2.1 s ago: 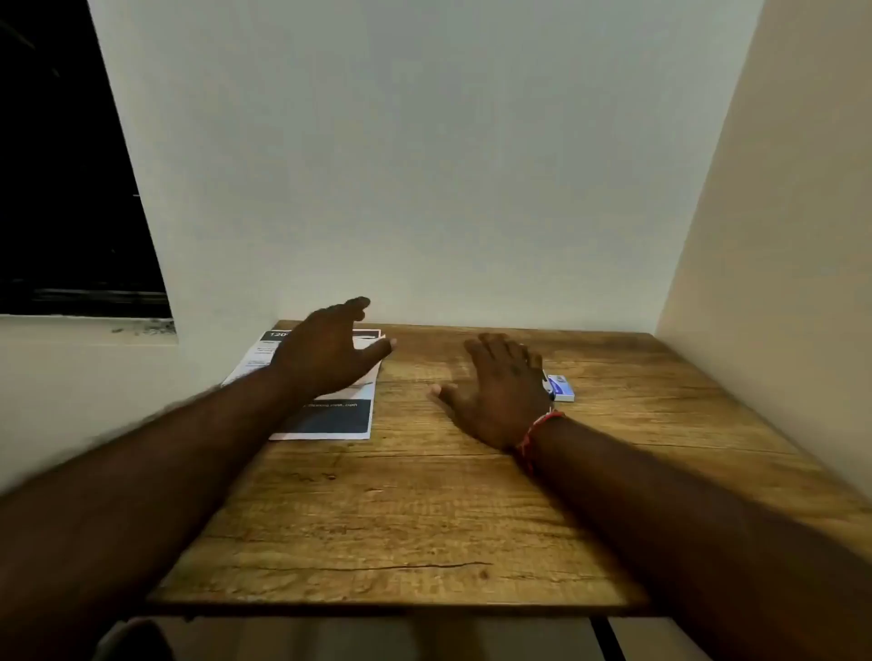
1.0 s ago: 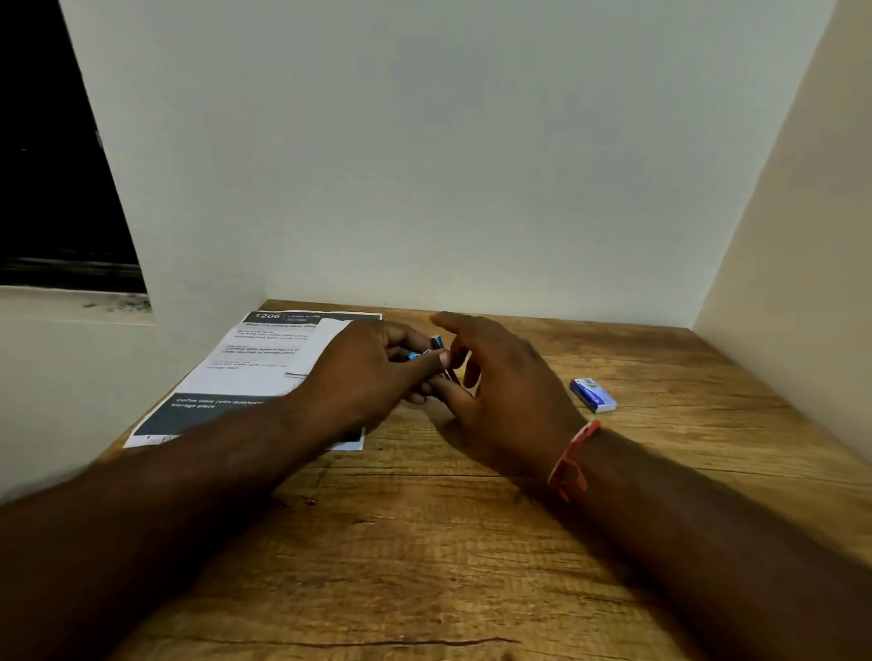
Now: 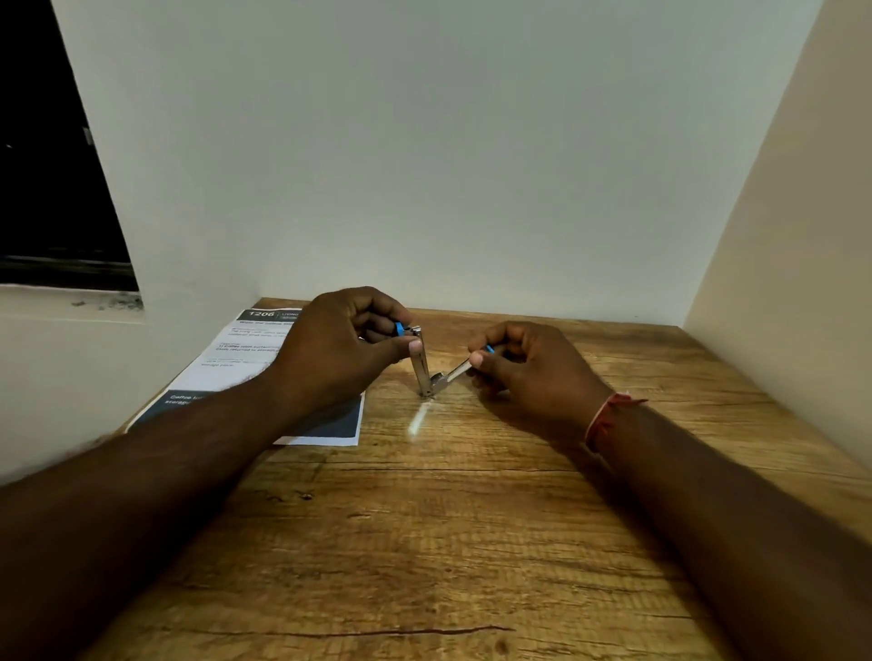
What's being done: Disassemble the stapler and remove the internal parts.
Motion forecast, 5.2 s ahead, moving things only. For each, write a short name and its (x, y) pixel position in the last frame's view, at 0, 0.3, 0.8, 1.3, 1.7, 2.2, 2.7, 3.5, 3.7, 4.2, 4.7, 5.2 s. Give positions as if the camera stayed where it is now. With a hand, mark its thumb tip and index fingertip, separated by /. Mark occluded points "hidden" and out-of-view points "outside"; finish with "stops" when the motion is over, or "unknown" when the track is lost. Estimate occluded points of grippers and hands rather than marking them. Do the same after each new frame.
small metal stapler with blue tips: (433, 375) (434, 375) (443, 389) (443, 388) (442, 388) (444, 387) (452, 377) (459, 382) (458, 382) stops
left hand: (419, 346)/(406, 325) (424, 347)/(413, 324) (439, 354)/(441, 327) (447, 351)/(446, 328) (446, 349)/(441, 328) (439, 346)/(432, 329) (406, 384)/(400, 355) (449, 397)/(476, 350) (448, 395)/(472, 354) (446, 400)/(458, 370) (446, 404)/(443, 365) (437, 404)/(427, 383)
right hand: (478, 360)/(476, 358) (468, 379)/(478, 384) (444, 359)/(442, 346) (446, 351)/(450, 351) (448, 346)/(449, 351) (455, 346)/(453, 350) (493, 343)/(487, 345) (485, 352)/(479, 352) (486, 351)/(478, 353) (486, 353)/(479, 354) (487, 352)/(478, 355) (488, 356)/(483, 365)

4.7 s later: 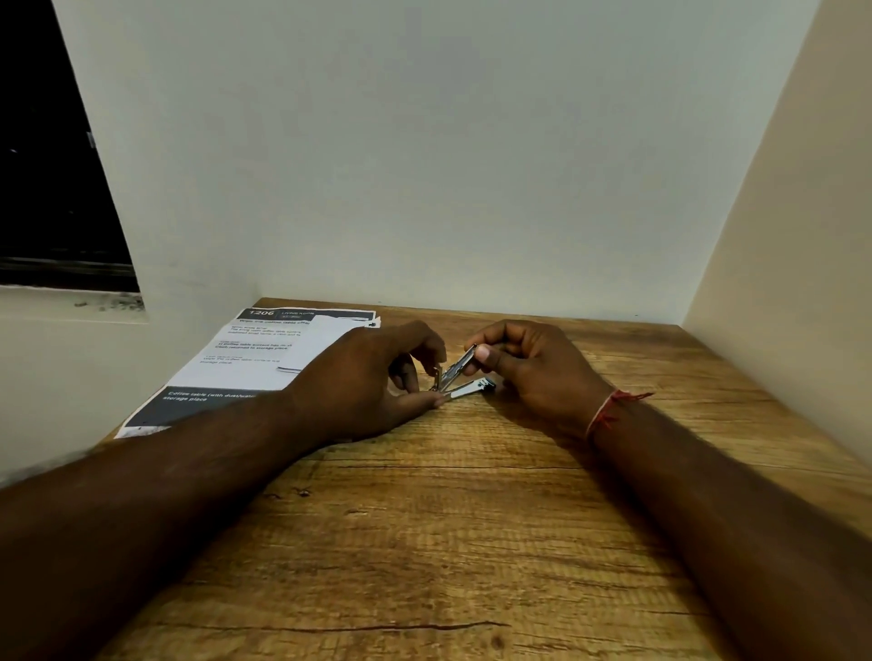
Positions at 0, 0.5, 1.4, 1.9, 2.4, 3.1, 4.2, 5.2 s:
small metal stapler with blue tips: (455, 377) (452, 379) (444, 398) (445, 394) (440, 364) (436, 365) (452, 377) (425, 393)
left hand: (443, 403)/(441, 363) (434, 402)/(424, 381) (434, 406)/(436, 381) (441, 404)/(430, 391) (442, 404)/(432, 358) (429, 391)/(435, 353) (436, 370)/(432, 377) (443, 345)/(426, 372)
right hand: (484, 351)/(475, 354) (485, 355)/(481, 364) (467, 380)/(470, 390) (458, 394)/(456, 395) (461, 374)/(463, 361) (460, 386)/(465, 365) (482, 347)/(485, 376) (483, 354)/(480, 365)

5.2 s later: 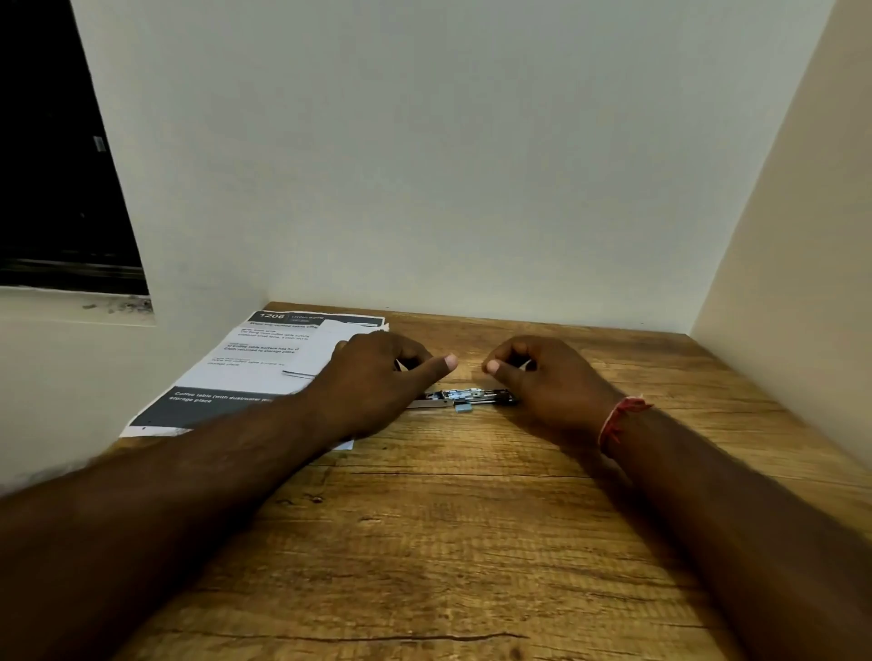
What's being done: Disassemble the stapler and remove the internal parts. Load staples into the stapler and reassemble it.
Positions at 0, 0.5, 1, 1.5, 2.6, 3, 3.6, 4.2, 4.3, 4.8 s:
blue and white staple box: hidden hidden hidden (471, 370) (446, 370) (442, 411) (444, 435) stops
left hand: (452, 351)/(434, 378) (439, 353)/(429, 373) (440, 360)/(429, 354) (450, 370)/(438, 367) (419, 352)/(411, 365) (443, 429)/(442, 407) (434, 451)/(425, 429) (444, 453)/(432, 436) stops
right hand: (491, 360)/(488, 372) (532, 380)/(573, 378) (508, 367)/(516, 327) (451, 387)/(452, 310) (464, 394)/(467, 335) (467, 435)/(458, 380) (482, 452)/(473, 413) (471, 433)/(462, 434) (473, 436)/(463, 436) (466, 439)/(460, 435)

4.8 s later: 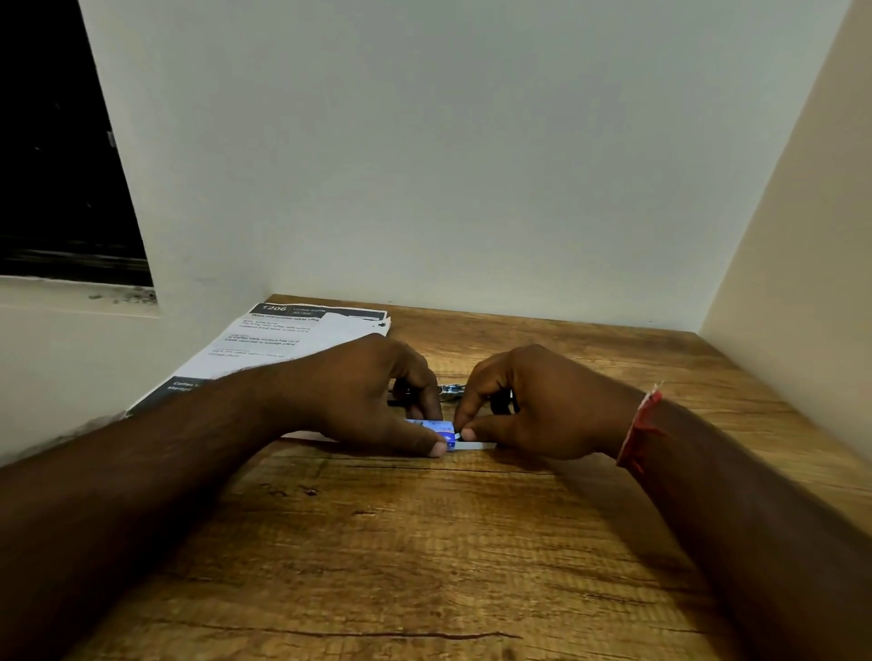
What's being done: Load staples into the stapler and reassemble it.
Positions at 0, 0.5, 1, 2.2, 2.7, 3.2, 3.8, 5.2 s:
small metal stapler with blue tips: (450, 393) (450, 393) (450, 393) (450, 393) (450, 393) (450, 393) (502, 394) (482, 395)
left hand: (442, 446)/(431, 427) (444, 445)/(432, 426) (445, 445)/(433, 427) (450, 369)/(444, 348) (442, 370)/(438, 352) (462, 396)/(471, 366) (468, 393)/(502, 377) (453, 390)/(450, 382)
right hand: (468, 432)/(462, 429) (468, 423)/(469, 419) (468, 432)/(468, 434) (489, 355)/(486, 344) (483, 357)/(473, 340) (517, 386)/(508, 342) (502, 393)/(494, 342) (492, 393)/(477, 346)

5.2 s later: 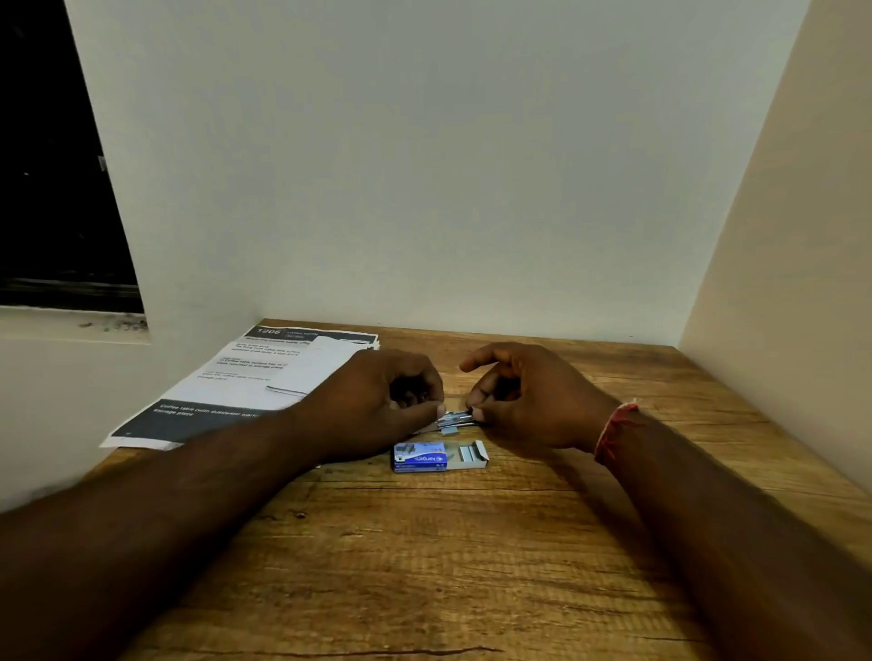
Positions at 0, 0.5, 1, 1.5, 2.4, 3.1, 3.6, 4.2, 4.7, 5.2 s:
left hand: (440, 410)/(437, 402) (424, 432)/(441, 395) (428, 429)/(447, 396) (431, 430)/(446, 395) (432, 431)/(449, 393) (432, 431)/(445, 396) (430, 430)/(445, 396) (449, 409)/(468, 391) (453, 415)/(472, 408) (413, 426)/(413, 404)
right hand: (478, 412)/(464, 367) (463, 416)/(452, 371) (454, 421)/(444, 362) (461, 419)/(447, 345) (456, 413)/(446, 361) (460, 407)/(440, 363) (488, 405)/(469, 362) (491, 411)/(476, 382) (484, 427)/(479, 413) (489, 417)/(490, 406)

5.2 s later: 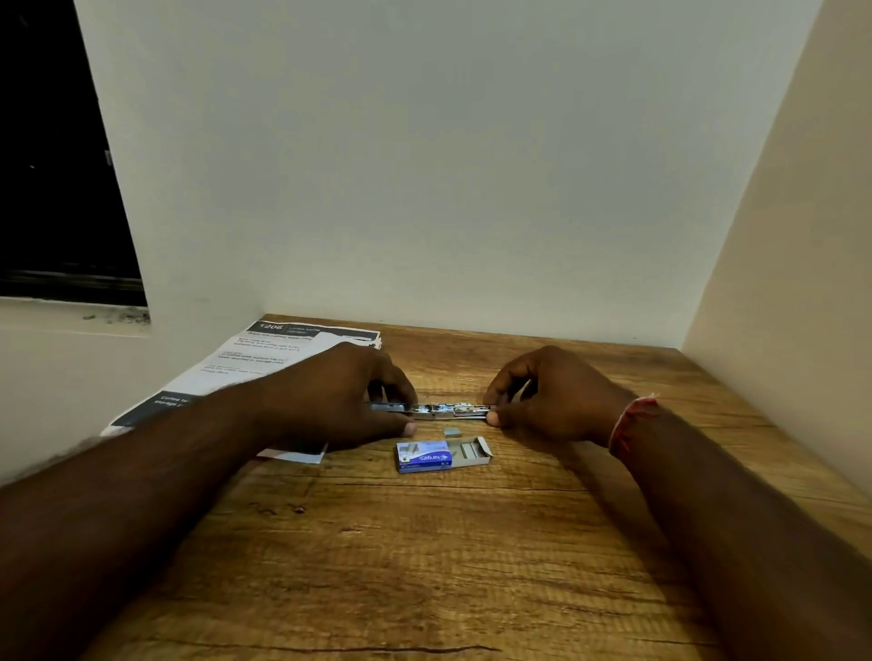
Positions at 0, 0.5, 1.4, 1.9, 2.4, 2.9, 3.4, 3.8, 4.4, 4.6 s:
left hand: (416, 423)/(416, 401) (412, 416)/(415, 400) (432, 436)/(417, 417) (425, 468)/(422, 439) stops
right hand: (492, 416)/(493, 405) (493, 413)/(495, 403) (462, 429)/(455, 417) (467, 420)/(451, 407) (475, 436)/(465, 434) (468, 445)/(464, 441) (470, 446)/(464, 440) (464, 452)/(463, 446) (458, 444)/(468, 449) (466, 426)/(468, 435)

